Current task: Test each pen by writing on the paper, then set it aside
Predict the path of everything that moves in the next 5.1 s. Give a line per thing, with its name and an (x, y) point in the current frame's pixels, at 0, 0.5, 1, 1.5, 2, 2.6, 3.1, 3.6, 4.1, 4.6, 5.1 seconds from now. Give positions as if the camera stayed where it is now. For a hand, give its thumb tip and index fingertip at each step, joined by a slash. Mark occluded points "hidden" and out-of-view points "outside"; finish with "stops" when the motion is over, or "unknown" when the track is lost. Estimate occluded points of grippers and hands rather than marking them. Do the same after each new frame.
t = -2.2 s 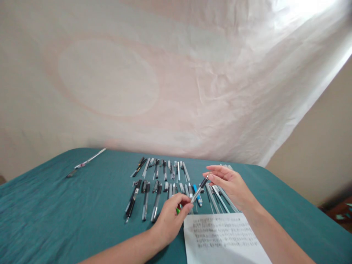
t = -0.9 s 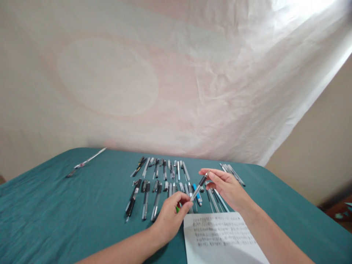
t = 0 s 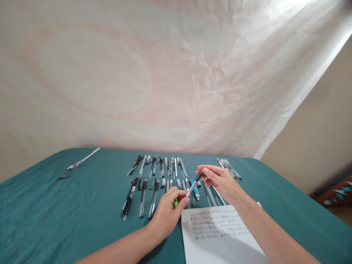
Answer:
clear pen with black grip: (194, 184) (194, 186) (194, 187) (194, 186) (198, 187) (281, 212) (295, 230) (298, 231) (296, 232) (296, 232) (300, 228)
left hand: (187, 198)/(190, 201) (187, 199)/(188, 203) (187, 200)/(187, 203) (187, 200)/(186, 203) (192, 203)/(193, 204) (213, 263)/(221, 246) (213, 259)/(220, 247) stops
right hand: (204, 170)/(198, 169) (203, 171)/(200, 173) (202, 172)/(199, 173) (203, 171)/(197, 172) (206, 182)/(197, 178) (252, 208)/(248, 208) (265, 222)/(266, 226) (268, 224)/(272, 234) (268, 226)/(272, 235) (268, 225)/(273, 235) (270, 220)/(275, 231)

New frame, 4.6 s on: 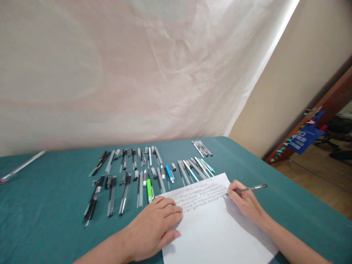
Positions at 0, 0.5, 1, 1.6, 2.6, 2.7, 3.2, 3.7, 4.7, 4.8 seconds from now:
clear pen with black grip: (247, 190) (249, 186) (230, 164) (209, 145) (206, 148) stops
teal pen barrel: (210, 167) (210, 167) (210, 167) (210, 167) (210, 167) (210, 167) (210, 167) (210, 167) (185, 161) (174, 166)
white pen refill: hidden hidden hidden hidden hidden hidden hidden hidden (181, 160) (172, 169)
left hand: (180, 235)/(188, 222) (180, 235)/(188, 223) (174, 225)/(182, 214) (173, 224)/(180, 213) (172, 218)/(177, 210) (171, 216)/(177, 208) (170, 215)/(177, 208) (171, 215)/(177, 208) (168, 206)/(173, 202) (167, 201)/(169, 198)
right hand: (228, 191)/(232, 197) (230, 186)/(234, 194) (221, 159)/(217, 155) (213, 147)/(206, 144) (215, 151)/(209, 143) (214, 151)/(209, 144) (211, 152)/(211, 153) (211, 170)/(208, 164) (187, 172)/(187, 170) (173, 179)/(173, 176)

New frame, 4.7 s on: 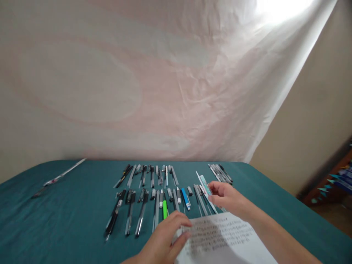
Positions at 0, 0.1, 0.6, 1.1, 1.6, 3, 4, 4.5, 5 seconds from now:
teal pen barrel: (206, 186) (196, 190) (187, 202) (189, 210) (186, 206) (190, 209) (190, 211) (188, 210) (188, 208)
white pen refill: (202, 185) (194, 194) (182, 201) (206, 177) (193, 189) (200, 191) hidden hidden hidden
pale teal pen front section: hidden hidden hidden hidden hidden (224, 170) (203, 187) (202, 189) (201, 187)
left hand: (189, 235)/(194, 231) (188, 229)/(190, 225) (184, 221)/(179, 214) (183, 225)/(188, 221) (182, 220)/(186, 218) (184, 223)/(188, 223) (183, 224)/(188, 223) (182, 222)/(188, 219) (181, 221)/(186, 221)
right hand: (209, 199)/(208, 197) (195, 204)/(194, 202) (178, 213)/(179, 213) (201, 183)/(200, 186) (194, 198)/(190, 199) (222, 172)/(219, 171) (201, 193)/(198, 191) (197, 193)/(201, 196) (207, 183)/(201, 180)

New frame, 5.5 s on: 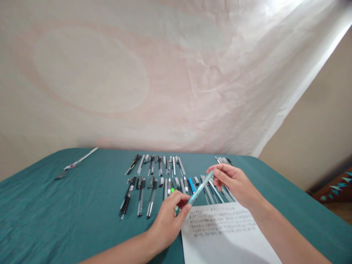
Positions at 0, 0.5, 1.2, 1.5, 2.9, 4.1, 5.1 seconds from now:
teal pen barrel: (195, 196) (195, 195) (195, 196) (195, 196) (195, 197) (201, 205) (264, 186)
pale teal pen front section: (209, 177) (209, 178) (208, 178) (208, 178) (207, 178) (203, 181) (241, 187)
left hand: (189, 206)/(193, 206) (189, 205)/(193, 204) (189, 206)/(193, 206) (188, 206)/(192, 205) (188, 208)/(191, 207) (200, 239)/(209, 223) (206, 253)/(210, 247)
right hand: (215, 171)/(210, 172) (215, 171)/(209, 173) (214, 172)/(208, 174) (214, 172)/(207, 171) (212, 174)/(206, 172) (200, 192)/(193, 182) (232, 186)/(226, 186)

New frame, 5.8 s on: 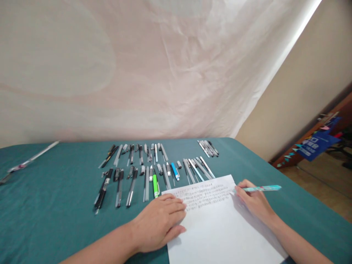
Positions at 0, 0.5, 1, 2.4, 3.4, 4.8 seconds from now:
teal pen barrel: (269, 188) (268, 189) (268, 188) (269, 190) (214, 220) (177, 180)
pale teal pen front section: (246, 189) (245, 191) (246, 191) (247, 192) (201, 184) (175, 156)
left hand: (184, 231)/(191, 220) (184, 231)/(191, 220) (185, 230)/(191, 220) (184, 230)/(190, 220) (186, 240)/(198, 216) (179, 219)/(186, 199)
right hand: (237, 188)/(240, 194) (238, 189)/(241, 196) (238, 189)/(241, 196) (238, 189)/(241, 196) (197, 189)/(197, 189) (178, 169)/(178, 178)

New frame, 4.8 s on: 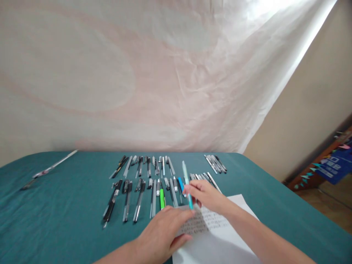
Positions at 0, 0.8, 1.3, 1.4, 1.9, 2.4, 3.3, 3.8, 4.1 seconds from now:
teal pen barrel: (189, 197) (224, 165) (223, 166) (222, 166) (221, 166) (221, 166) (221, 166) hidden hidden
pale teal pen front section: (185, 171) (218, 157) (217, 158) (217, 158) (216, 158) (216, 158) (216, 158) hidden hidden
white pen barrel: (214, 183) (214, 183) (214, 183) (214, 183) (214, 183) (214, 183) (182, 189) (186, 192) (187, 192)
thin black ink refill: hidden hidden hidden hidden hidden hidden (184, 181) (211, 158) (209, 161)
left hand: (188, 240)/(195, 217) (184, 234)/(191, 219) (184, 236)/(193, 224) (184, 236)/(193, 223) (185, 233)/(193, 222) (184, 232)/(193, 223) (180, 209)/(182, 212) (179, 209)/(180, 214) (179, 210)/(180, 215)
right hand: (187, 184)/(187, 194) (223, 161)/(223, 160) unknown

